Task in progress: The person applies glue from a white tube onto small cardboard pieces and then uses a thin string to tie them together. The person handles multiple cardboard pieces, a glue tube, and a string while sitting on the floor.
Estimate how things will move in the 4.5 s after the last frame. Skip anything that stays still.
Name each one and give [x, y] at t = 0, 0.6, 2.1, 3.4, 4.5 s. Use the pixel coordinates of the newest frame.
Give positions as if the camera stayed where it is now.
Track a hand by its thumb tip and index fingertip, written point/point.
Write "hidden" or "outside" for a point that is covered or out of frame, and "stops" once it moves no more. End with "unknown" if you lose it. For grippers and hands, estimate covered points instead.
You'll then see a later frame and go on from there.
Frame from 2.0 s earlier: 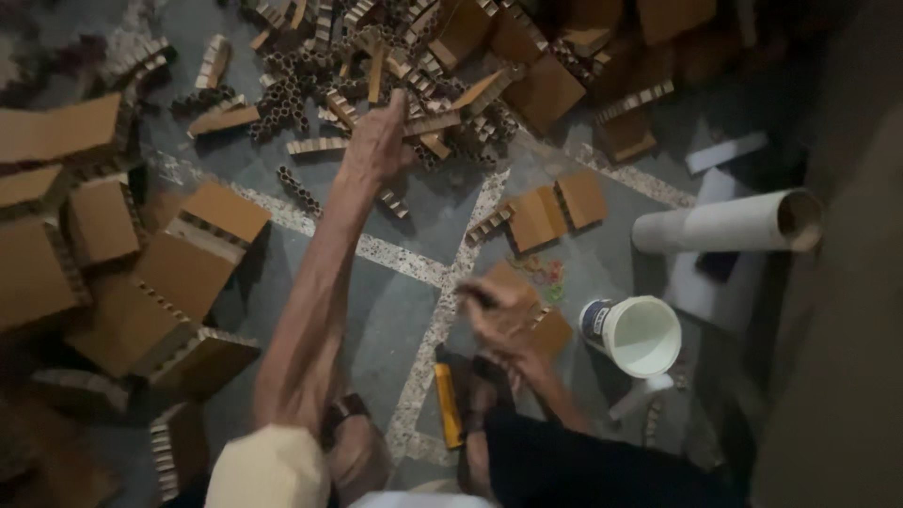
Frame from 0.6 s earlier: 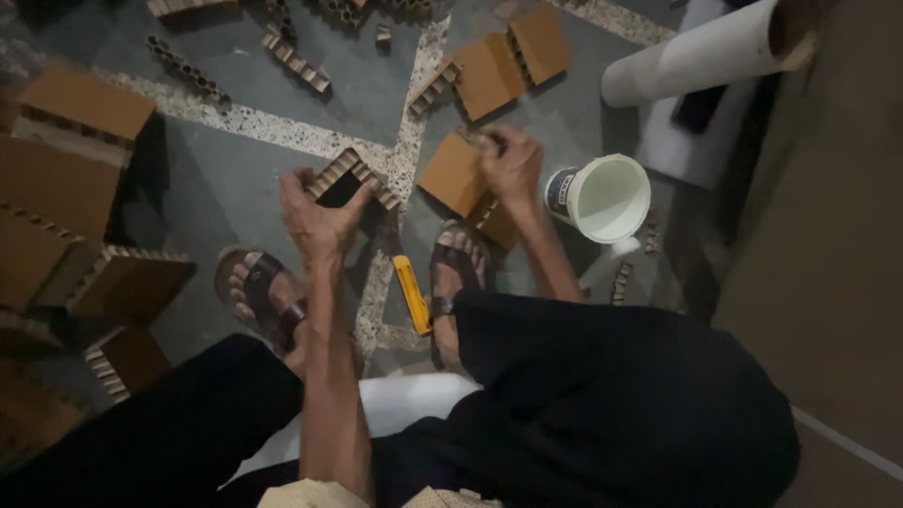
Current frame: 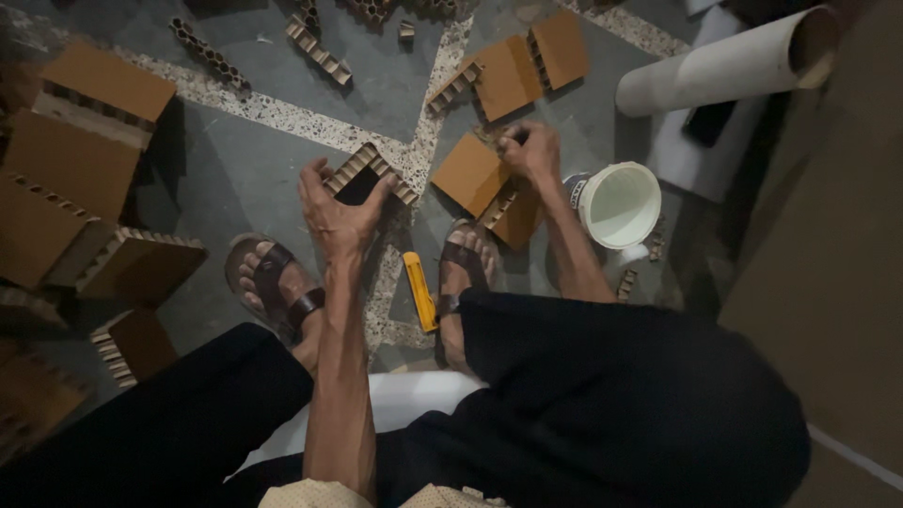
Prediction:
thin rubber band: hidden [502, 140] [399, 197] [381, 163] [371, 158]
left hand: [392, 180]/[324, 161] [389, 182]/[322, 163] [389, 204]/[387, 198] [366, 179]/[348, 158] [358, 171]/[333, 154]
right hand: [504, 138]/[508, 139] [507, 138]/[507, 132] [412, 188]/[409, 188] [398, 163]/[419, 149] [411, 167]/[407, 170]

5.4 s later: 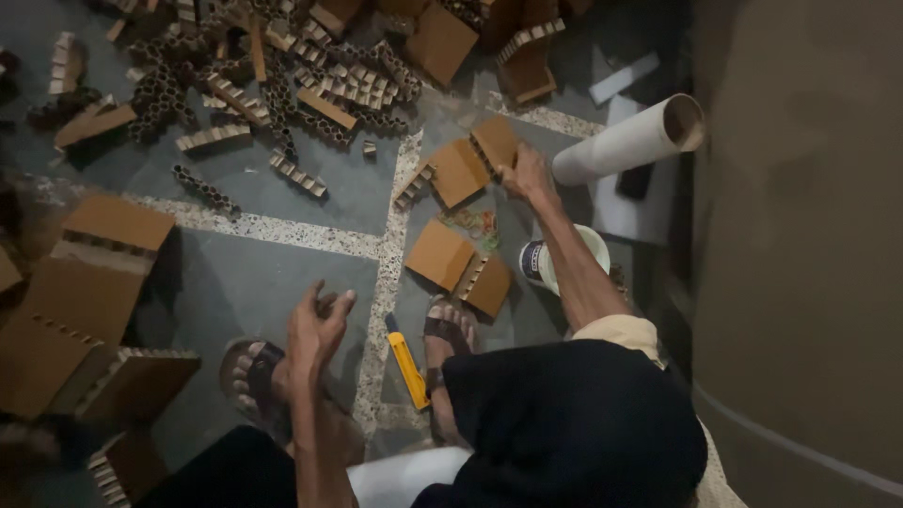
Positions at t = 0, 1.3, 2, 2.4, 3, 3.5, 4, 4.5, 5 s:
folded honeycomb cardboard piece: [476, 159] [336, 255] [338, 266] [337, 266] [334, 267] [327, 286] stops
thin rubber band: hidden hidden hidden hidden [473, 212] [403, 262] [359, 305] [358, 320] [350, 293]
left hand: [351, 293]/[320, 279] [305, 290]/[288, 285] [359, 281]/[295, 274] [360, 277]/[294, 275] [359, 276]/[293, 275] [340, 281]/[257, 280] [328, 296]/[346, 286] [299, 331]/[299, 264] [298, 274]/[301, 265]
right hand: [495, 157]/[511, 133] [377, 282]/[382, 259] [418, 261]/[412, 249] [465, 211]/[461, 206] [468, 208]/[476, 204] [404, 258]/[406, 257] [391, 282]/[381, 286] [400, 309]/[356, 249] [388, 313]/[380, 268]

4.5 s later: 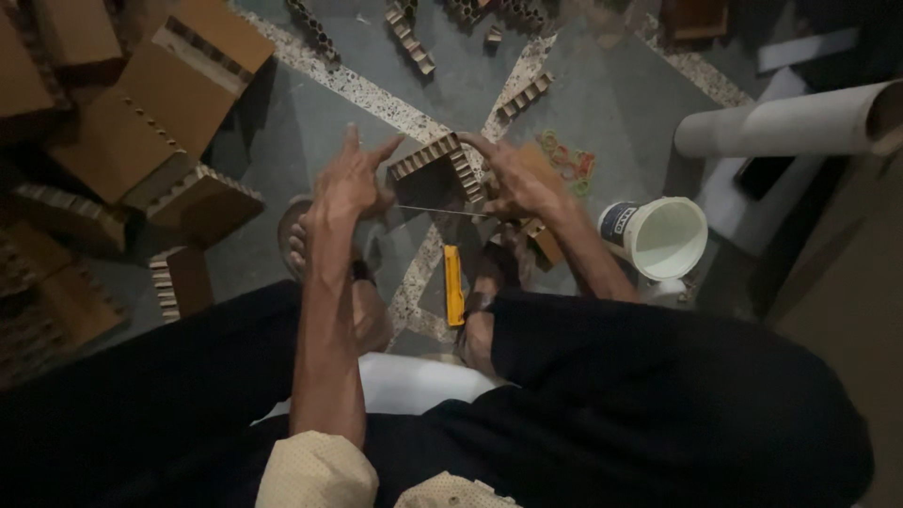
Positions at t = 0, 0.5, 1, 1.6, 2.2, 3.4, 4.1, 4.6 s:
folded honeycomb cardboard piece: [444, 161] [456, 154] [465, 145] [489, 140] [486, 164] hidden hidden hidden
folded honeycomb cardboard piece: [539, 219] [539, 219] [539, 219] [539, 219] [539, 219] [571, 208] [655, 151] [427, 123]
thin rubber band: [437, 210] [440, 179] [457, 147] [475, 145] [486, 150] hidden hidden hidden
left hand: [379, 201]/[397, 133] [399, 140]/[401, 133] [435, 141]/[427, 127] [453, 143]/[435, 128] [436, 162]/[396, 123] [524, 181]/[551, 142] [505, 123]/[526, 127] [390, 130]/[398, 109]
right hand: [478, 214]/[458, 136] [472, 213]/[475, 165] [493, 157]/[484, 146] [476, 157]/[478, 162] [512, 167]/[522, 143] [591, 254]/[601, 241] [591, 212]/[659, 146] [474, 178]/[493, 169]

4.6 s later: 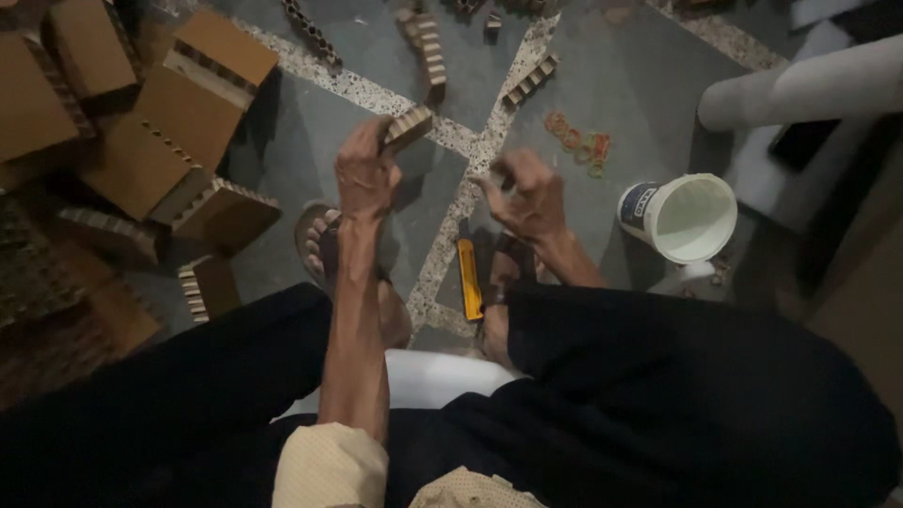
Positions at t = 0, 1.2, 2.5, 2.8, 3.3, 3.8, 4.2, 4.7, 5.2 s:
folded honeycomb cardboard piece: [405, 131] [450, 170] [444, 176] [440, 188] [440, 188] [442, 190] [488, 156] [517, 159] [510, 156]
thin rubber band: hidden hidden [520, 179] [470, 181] [431, 212] [439, 212] [483, 161] [504, 161] [480, 161]
left hand: [387, 138]/[393, 117] [463, 184]/[420, 156] [463, 186]/[413, 144] [474, 177]/[452, 148] [364, 193]/[382, 149] [413, 191]/[412, 163] [473, 176]/[453, 144] [485, 163]/[480, 151] [464, 160]/[453, 142]
right hand: [475, 180]/[494, 169] [470, 217]/[475, 182] [527, 165]/[523, 161] [485, 179]/[482, 170] [503, 207]/[481, 172] [478, 221]/[464, 162] [501, 171]/[514, 132] [525, 153]/[535, 137] [502, 155]/[500, 163]

